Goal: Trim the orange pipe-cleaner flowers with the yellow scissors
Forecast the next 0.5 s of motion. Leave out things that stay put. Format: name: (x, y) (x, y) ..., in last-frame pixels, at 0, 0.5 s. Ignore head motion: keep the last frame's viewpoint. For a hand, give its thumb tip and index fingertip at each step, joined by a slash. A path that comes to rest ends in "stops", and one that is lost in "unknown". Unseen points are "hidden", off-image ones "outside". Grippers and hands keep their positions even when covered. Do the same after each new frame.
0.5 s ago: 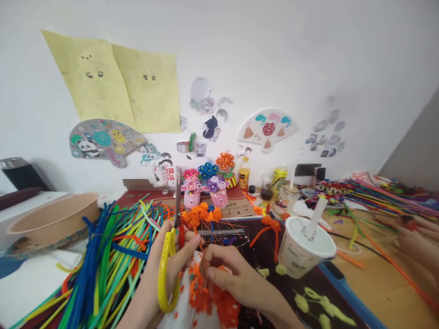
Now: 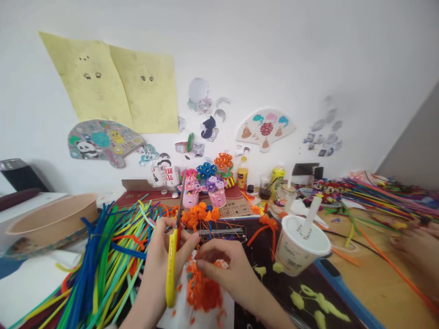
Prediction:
yellow-handled scissors: (175, 236) (178, 227)
left hand: (201, 232)/(181, 232) (211, 232)/(193, 236)
right hand: (193, 267)/(194, 265) (202, 264)/(202, 267)

